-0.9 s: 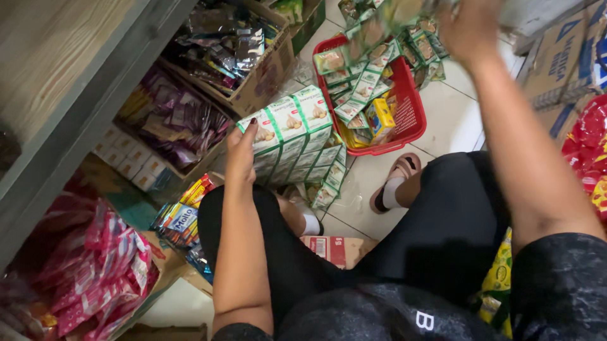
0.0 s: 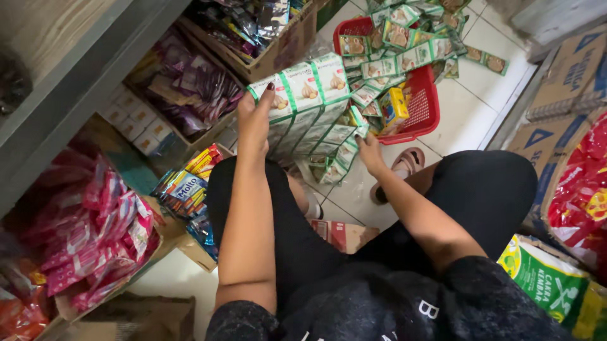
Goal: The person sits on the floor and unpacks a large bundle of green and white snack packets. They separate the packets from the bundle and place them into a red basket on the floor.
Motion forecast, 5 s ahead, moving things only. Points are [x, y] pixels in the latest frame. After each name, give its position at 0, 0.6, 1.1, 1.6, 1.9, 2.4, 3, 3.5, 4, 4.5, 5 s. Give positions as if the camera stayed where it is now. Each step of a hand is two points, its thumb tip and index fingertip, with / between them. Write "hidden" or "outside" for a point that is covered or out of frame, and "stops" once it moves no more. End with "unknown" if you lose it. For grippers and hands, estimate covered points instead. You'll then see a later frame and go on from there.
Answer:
bundle of green and white packets: [303, 109] [287, 104] [283, 131] [288, 190] [268, 205] stops
strip of green and white packets: [345, 147] [394, 108] [405, 134] [388, 147] [372, 143] [372, 129] [340, 148] [353, 120] [408, 45] [391, 115] [371, 131]
left hand: [271, 88]/[274, 82] [235, 96]/[238, 73] [251, 94]/[245, 70] [318, 118]/[298, 91] [361, 151]/[355, 138] [345, 129]/[346, 127] [327, 124]/[326, 117] [295, 110]/[292, 108] [324, 116]/[320, 114] [361, 137]/[358, 139] [348, 128]/[347, 133]
right hand: [356, 134]/[355, 131] [420, 91]/[415, 83] [412, 127]/[412, 105] [387, 137]/[387, 122] [373, 138]/[370, 125] [380, 130]/[379, 109] [341, 175]/[347, 169] [383, 143]/[392, 132] [521, 23]/[523, 18] [415, 116]/[413, 122] [377, 140]/[367, 138]

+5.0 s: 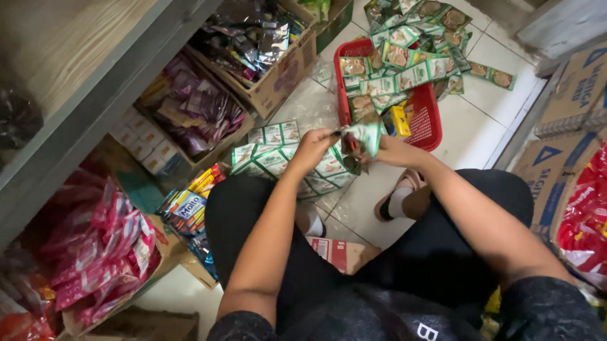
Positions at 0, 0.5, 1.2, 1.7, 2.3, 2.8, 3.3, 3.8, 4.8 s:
bundle of green and white packets: [285, 161] [285, 161] [288, 155] [288, 150] [287, 151] [283, 150] [281, 150] [280, 149] [293, 146]
strip of green and white packets: [360, 142] [340, 116] [339, 124] [346, 129] [359, 123] [356, 119] [348, 121] [347, 112] [356, 121]
left hand: [337, 139]/[337, 144] [336, 146]/[326, 155] [328, 142]/[322, 135] [330, 136]/[326, 131] [320, 130]/[315, 131] [315, 129]/[308, 133] [315, 126]/[308, 132] [315, 128]/[312, 132] [305, 116]/[302, 120]
right hand: [366, 150]/[358, 148] [342, 138]/[338, 139] [339, 142]/[342, 146] [347, 131]/[340, 133] [365, 116]/[359, 114] [357, 135]/[354, 127] [352, 144]/[354, 110] [348, 135]/[351, 104] [352, 140]/[347, 129]

